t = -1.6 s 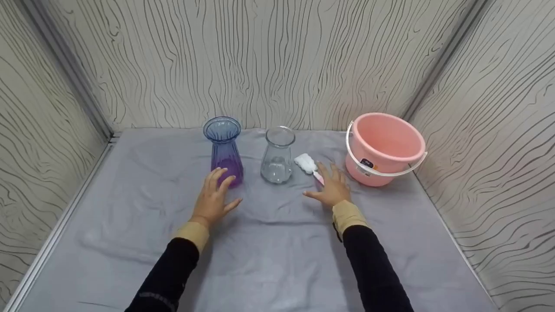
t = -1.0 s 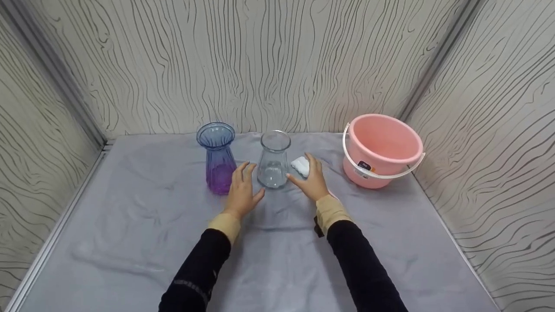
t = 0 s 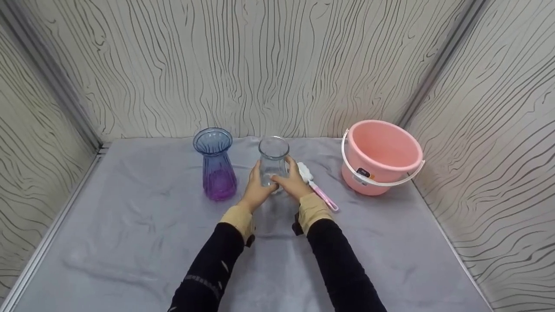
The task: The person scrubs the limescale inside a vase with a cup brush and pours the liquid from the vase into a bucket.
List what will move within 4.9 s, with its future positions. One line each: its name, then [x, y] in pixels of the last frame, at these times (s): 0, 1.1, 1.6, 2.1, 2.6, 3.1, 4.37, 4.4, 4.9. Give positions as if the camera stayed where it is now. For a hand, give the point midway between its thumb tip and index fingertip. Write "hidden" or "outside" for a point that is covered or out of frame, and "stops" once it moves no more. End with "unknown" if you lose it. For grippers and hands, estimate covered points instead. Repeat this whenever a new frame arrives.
clear glass vase: [273, 167] [278, 181] [273, 193] [273, 204] [267, 211] stops
left hand: [275, 179] [279, 185] [275, 191] [278, 204] [272, 213] [273, 210] [276, 203] stops
right hand: [286, 173] [283, 179] [279, 189] [279, 200] [272, 209] [272, 205] [278, 207] [279, 207] [299, 203]

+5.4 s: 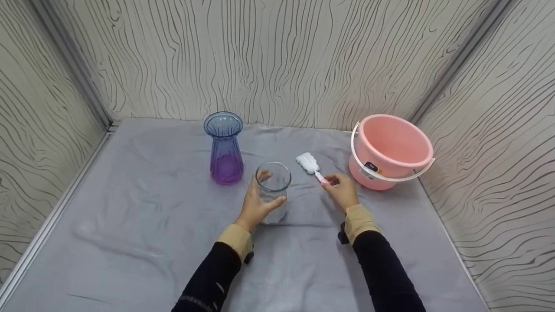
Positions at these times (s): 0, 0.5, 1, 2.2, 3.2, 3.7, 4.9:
cup brush with pink handle and white sponge head: [319, 176] [319, 176] [319, 177] [322, 165] [315, 154] [317, 156] [286, 174]
right hand: [330, 189] [338, 192] [340, 198] [338, 172] [354, 154] [368, 146] [302, 167]

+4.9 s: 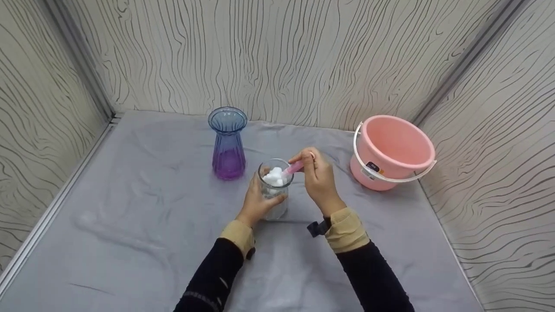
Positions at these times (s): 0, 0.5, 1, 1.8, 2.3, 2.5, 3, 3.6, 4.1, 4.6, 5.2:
cup brush with pink handle and white sponge head: [290, 170] [281, 176] [277, 181] [273, 182] stops
right hand: [306, 164] [290, 170] [280, 177] [275, 180] [273, 183] [274, 184] [274, 183] [275, 179] [278, 174] stops

